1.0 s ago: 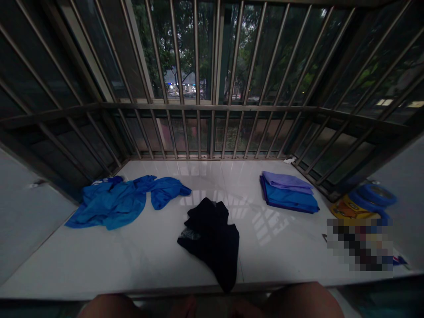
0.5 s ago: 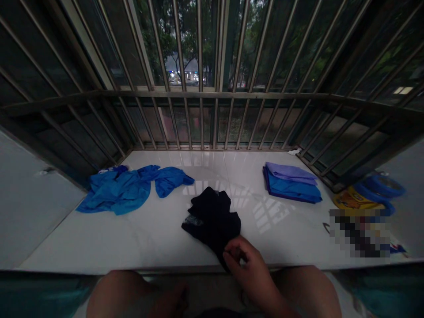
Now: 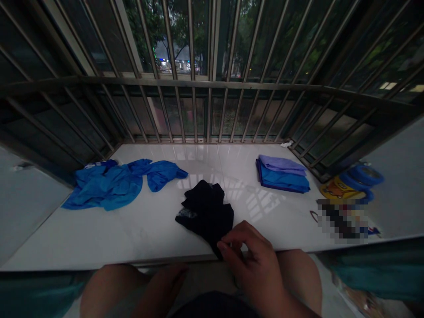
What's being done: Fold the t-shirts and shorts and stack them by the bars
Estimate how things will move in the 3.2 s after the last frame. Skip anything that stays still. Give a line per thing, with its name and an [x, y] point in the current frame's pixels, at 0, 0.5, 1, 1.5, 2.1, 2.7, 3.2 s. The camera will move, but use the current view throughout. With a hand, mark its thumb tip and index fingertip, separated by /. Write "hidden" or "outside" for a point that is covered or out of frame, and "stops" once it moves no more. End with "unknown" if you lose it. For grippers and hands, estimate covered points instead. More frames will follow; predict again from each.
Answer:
navy t-shirt with patterned shoulders: [207, 212] [207, 212] [207, 212] [207, 212] [206, 216] [211, 222] [227, 197]
left hand: [184, 271]/[192, 267] [210, 241]/[213, 227] [205, 254]/[217, 236] [205, 258]/[216, 239] [191, 241]/[195, 226] [166, 222]/[169, 220] [140, 190]/[142, 183]
right hand: [222, 241]/[223, 246] [265, 246]/[271, 258] [265, 239]/[264, 244] [255, 239]/[261, 248] [217, 236]/[216, 233] [262, 183]/[263, 190] [267, 221]/[267, 227]

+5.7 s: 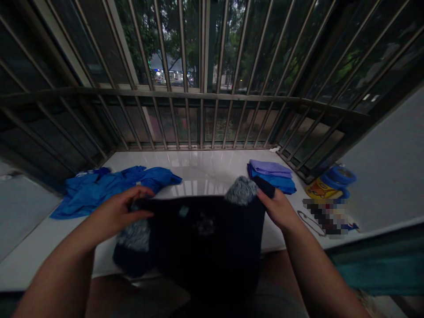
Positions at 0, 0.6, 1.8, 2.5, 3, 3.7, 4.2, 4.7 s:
navy t-shirt with patterned shoulders: [202, 247] [203, 227] [208, 231] [203, 236] [203, 220] [203, 225] [208, 224] [209, 228]
right hand: [256, 191]/[251, 191] [228, 231]/[226, 217] [230, 198]/[234, 196] [214, 205]/[216, 196] [221, 179]/[221, 176] [233, 246]/[226, 230] [238, 228]/[234, 216] [263, 255]/[249, 247]

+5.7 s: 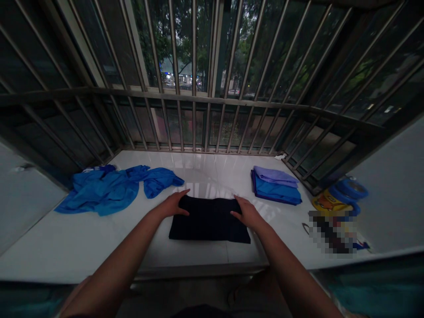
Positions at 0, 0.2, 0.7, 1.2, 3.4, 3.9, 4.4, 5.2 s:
navy t-shirt with patterned shoulders: [209, 219] [210, 218] [214, 214] [214, 216] [270, 173] [267, 171] [267, 178] [274, 187]
left hand: [187, 213]/[188, 193] [190, 204]/[187, 200] [177, 223]/[183, 215] [180, 233]/[175, 236] [178, 251]/[177, 255] unknown
right hand: [233, 212]/[234, 197] [233, 210]/[233, 204] [255, 228]/[246, 222] [247, 222]/[254, 223] [291, 176]/[282, 176] [272, 178]/[271, 171] [278, 184]/[271, 178] [242, 239]/[240, 229]

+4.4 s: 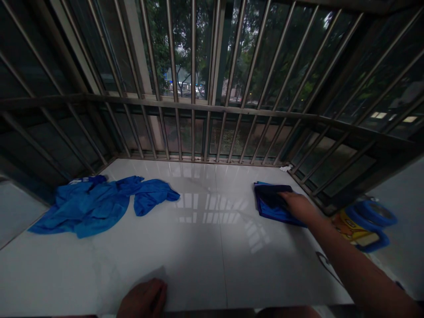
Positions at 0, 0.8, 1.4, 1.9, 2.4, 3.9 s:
navy t-shirt with patterned shoulders: [272, 194] [280, 204] stops
royal blue t-shirt with chest logo: [151, 193] [151, 193] [187, 275] [175, 262] [165, 297] outside
left hand: [162, 287]/[161, 292] [157, 203]/[151, 194] [155, 288]/[166, 276] [163, 313]/[164, 281] [114, 296]/[126, 280] [71, 274]/[71, 256]
right hand: [285, 202]/[277, 193] [243, 271]/[241, 256] outside/[199, 306] [187, 276]/[177, 265] [197, 289]/[203, 296] outside/[307, 298]

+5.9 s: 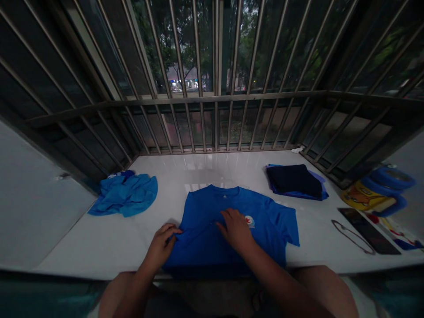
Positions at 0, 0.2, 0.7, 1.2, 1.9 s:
royal blue t-shirt with chest logo: [222, 237] [220, 238] [221, 236] [227, 233] [210, 228]
left hand: [175, 235]/[182, 234] [175, 236]/[182, 234] [175, 227]/[183, 228] [202, 209]/[198, 197] [191, 200]/[187, 190]
right hand: [220, 222]/[221, 213] [208, 219]/[209, 218] [222, 227]/[220, 224] [282, 214]/[293, 214] [235, 225]/[231, 215]

